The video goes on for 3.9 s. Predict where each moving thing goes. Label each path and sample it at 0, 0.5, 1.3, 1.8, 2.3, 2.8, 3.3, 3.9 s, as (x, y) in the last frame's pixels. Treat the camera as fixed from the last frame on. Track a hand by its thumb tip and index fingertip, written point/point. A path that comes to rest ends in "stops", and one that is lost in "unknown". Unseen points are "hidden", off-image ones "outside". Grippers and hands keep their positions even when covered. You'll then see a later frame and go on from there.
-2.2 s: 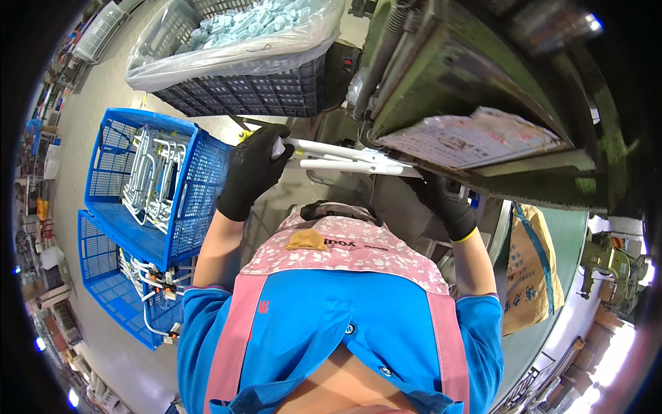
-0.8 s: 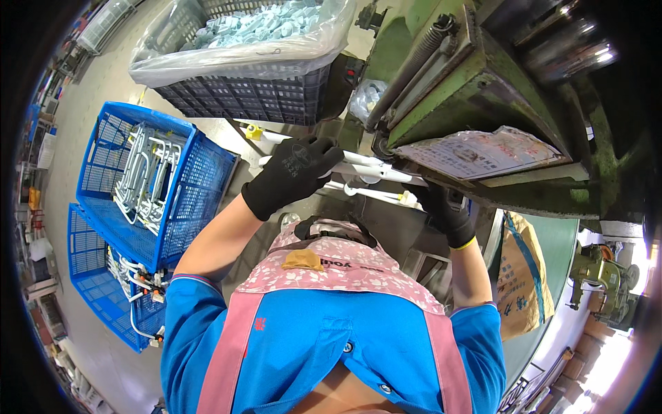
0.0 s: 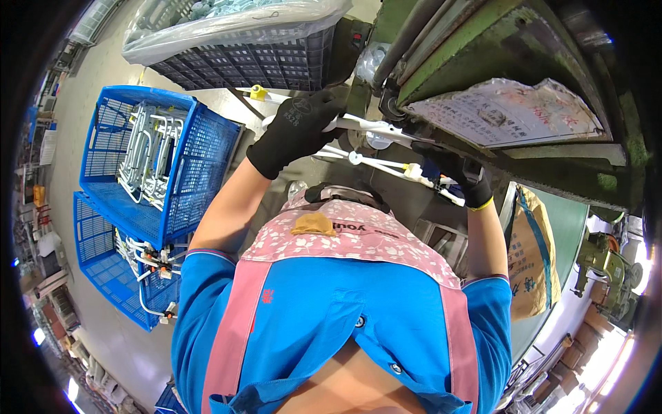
white folding tube frame with yellow caps: (372, 140) (373, 138) (371, 142) (379, 141) (385, 147) (368, 143) stops
pale blue plastic hinge cap: (331, 124) (331, 122) (312, 116) (369, 127) (383, 137) (378, 142) (389, 141) (389, 143)
left hand: (336, 132)/(341, 109) (342, 130)/(342, 111) (334, 119)/(332, 100) (378, 140)/(374, 123) (386, 152)/(386, 122) (308, 106)/(313, 95) (322, 99)/(322, 96) (323, 100)/(322, 99)
right hand: (452, 135)/(424, 129) (421, 157)/(414, 139) (404, 164)/(409, 143) (401, 162)/(410, 134) (401, 162)/(412, 144) (419, 168)/(425, 164) (423, 173)/(433, 160) (422, 173)/(433, 161)

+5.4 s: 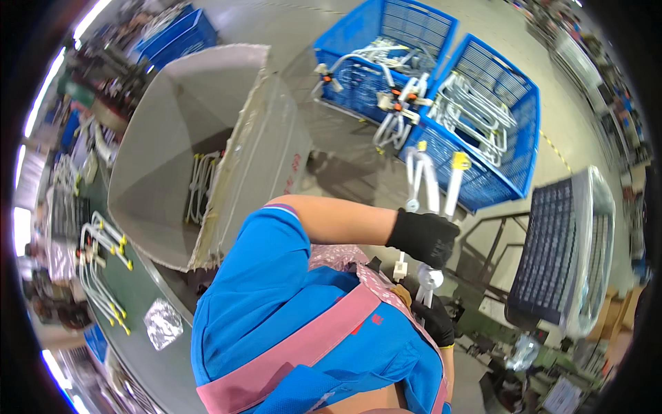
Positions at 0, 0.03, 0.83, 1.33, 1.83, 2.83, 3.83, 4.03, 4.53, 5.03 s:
white folding tube frame with yellow caps: (427, 217) (427, 207) (244, 116) (187, 155) (211, 184) (230, 194) (222, 133) hidden hidden hidden
pale blue plastic hinge cap: (431, 277) (430, 274) (262, 122) (226, 164) (250, 182) hidden hidden hidden hidden hidden
left hand: (435, 259)/(432, 256) (436, 251)/(433, 248) (245, 158)/(256, 148) (232, 184)/(234, 183) (256, 199)/(257, 201) (274, 225)/(267, 221) (219, 116)/(218, 107) (275, 93)/(275, 81) (379, 107)/(379, 105) (403, 103)/(397, 104)
right hand: (414, 306)/(412, 299) (411, 300)/(410, 294) (286, 92)/(277, 90) (229, 113)/(217, 105) (295, 101)/(292, 90) (254, 119)/(260, 119) (229, 54)/(252, 47) (324, 52)/(337, 43) (440, 111)/(445, 109) (443, 169)/(449, 175)

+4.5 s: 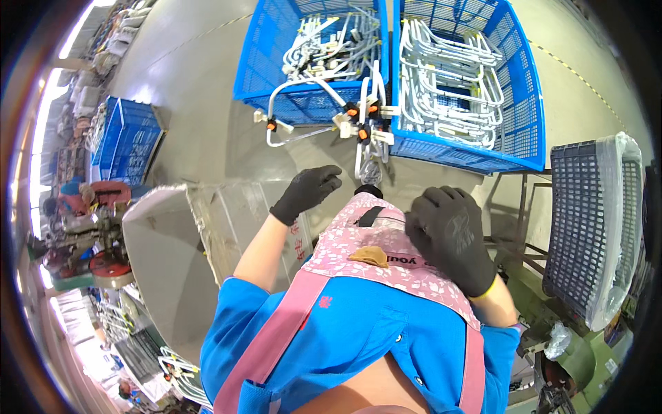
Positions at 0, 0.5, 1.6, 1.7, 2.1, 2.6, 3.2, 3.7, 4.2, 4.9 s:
white U-shaped tube with orange clamp: (369, 129) (367, 128) (294, 153) (289, 153) (279, 152) (276, 186) (292, 200) (301, 195) (282, 167) (255, 118)
plain white U-shaped tube with yellow caps: hidden hidden (449, 157) (446, 158) (443, 157) (439, 153) (444, 160) (458, 164) (485, 150) (538, 223)
left hand: (339, 183)/(338, 172) (366, 109)/(361, 111) (273, 136)/(280, 152) (278, 139)/(282, 157) (273, 153)/(279, 167) (276, 190)/(283, 199) (295, 207)/(301, 215) (306, 200)/(312, 208) (281, 180)/(286, 178) (238, 153)/(235, 140)
right hand: (413, 228)/(420, 223) (442, 213)/(451, 218) (429, 164)/(433, 161) (427, 166)/(432, 161) (421, 159)/(427, 157) (418, 149)/(425, 145) (418, 154)/(425, 150) (424, 142)/(427, 150) (446, 135)/(454, 141) (551, 275)/(557, 280)

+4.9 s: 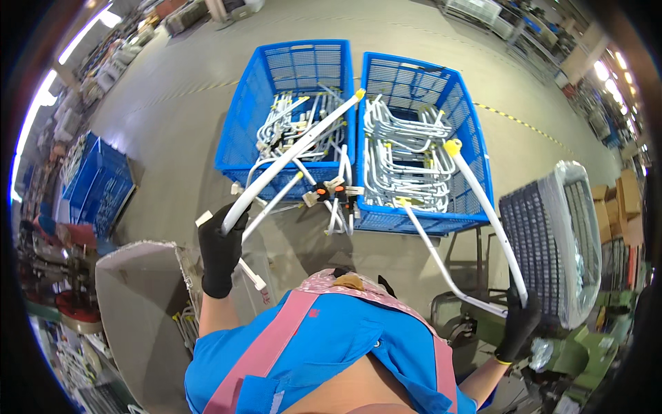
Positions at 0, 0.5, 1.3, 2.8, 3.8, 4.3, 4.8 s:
white U-shaped tube with orange clamp: (259, 188) (464, 282) (503, 360) (484, 375) (471, 408) (479, 404) (509, 376)
plain white U-shaped tube with yellow caps: (491, 259) (452, 349) (478, 378) (495, 350) (474, 392) (483, 390) (501, 384)
pale blue plastic hinge cap: hidden hidden hidden (593, 276) (522, 374) stops
pale blue plastic hinge cap: hidden hidden hidden (587, 274) (543, 334) (515, 362) (517, 352)
left hand: (242, 217)/(240, 205) (416, 287)/(432, 272) (517, 342)/(521, 344) (589, 279)/(590, 275) (512, 376)/(519, 369) (512, 366)/(523, 360) (508, 344)/(517, 342)
right hand: (512, 294)/(519, 296) (464, 384)/(471, 390) (472, 402)/(480, 404) (477, 386)/(480, 387) outside outside/(477, 412) (498, 399)/(505, 393)

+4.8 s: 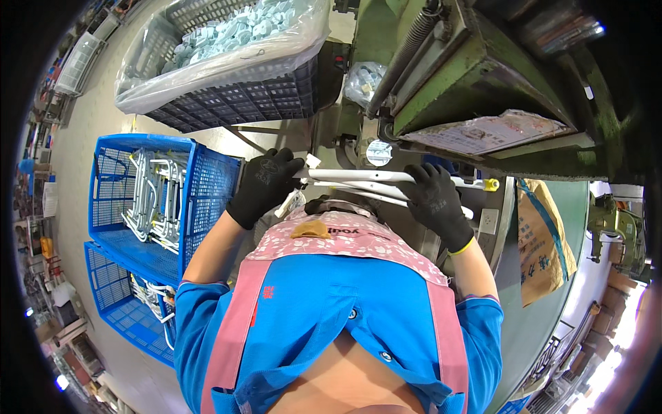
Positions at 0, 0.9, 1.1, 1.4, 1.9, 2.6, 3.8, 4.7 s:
white U-shaped tube with orange clamp: (367, 177) (354, 151) (350, 153) (352, 150) (370, 149) (350, 148) (355, 151) (358, 151)
plain white U-shaped tube with yellow caps: (378, 190) (381, 168) (385, 178) (390, 183) (365, 169) (363, 137) (365, 138) (369, 151)
pale blue plastic hinge cap: (331, 154) (292, 154) (295, 155) (288, 147) (282, 150) (274, 153) (338, 148) (374, 150)
left hand: (299, 184)/(301, 167) (297, 158)/(302, 143) (299, 160)/(305, 144) (301, 153)/(307, 139) (289, 152)/(288, 142) (288, 155)/(287, 141) (330, 137)/(350, 134) (347, 161)/(354, 127)
right hand: (410, 195)/(402, 184) (419, 179)/(415, 168) (426, 189)/(427, 175) (436, 211)/(437, 195) (420, 197)/(424, 183) (410, 173)/(411, 153) (396, 178)/(411, 146) (404, 173)/(414, 149)

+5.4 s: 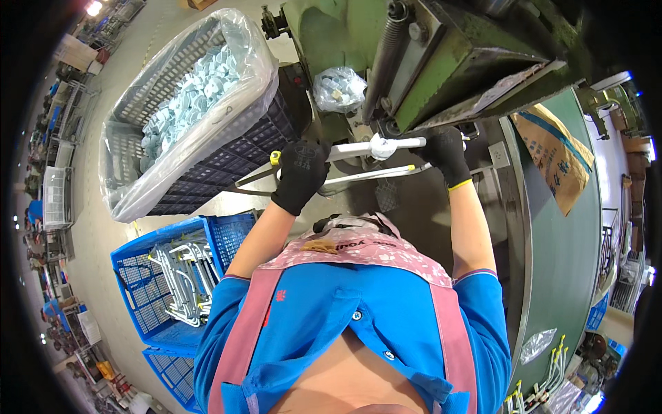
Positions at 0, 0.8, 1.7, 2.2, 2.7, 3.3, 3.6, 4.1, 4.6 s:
white U-shaped tube with orange clamp: (362, 150) (365, 148) (388, 191) (354, 201) (378, 213) (370, 211) (362, 213) (361, 214) (364, 219)
plain white U-shaped tube with yellow caps: (362, 151) (360, 151) (392, 187) (357, 187) (370, 205) (378, 208) (371, 205) (368, 205) (375, 213)
left hand: (324, 162)/(326, 146) (322, 156)/(327, 144) (371, 199)/(368, 180) (272, 206)/(264, 194) (199, 128)/(195, 125) (224, 103)/(216, 106) (227, 105)/(225, 104) (206, 96)/(204, 98) (196, 107)/(196, 105)
right hand: (416, 149)/(419, 137) (415, 143)/(418, 138) (432, 212)/(430, 213) (415, 212)/(413, 206) (406, 217)/(406, 205) (413, 238)/(414, 226) (409, 234)/(409, 223) (408, 235)/(406, 224) (406, 239)/(404, 228)

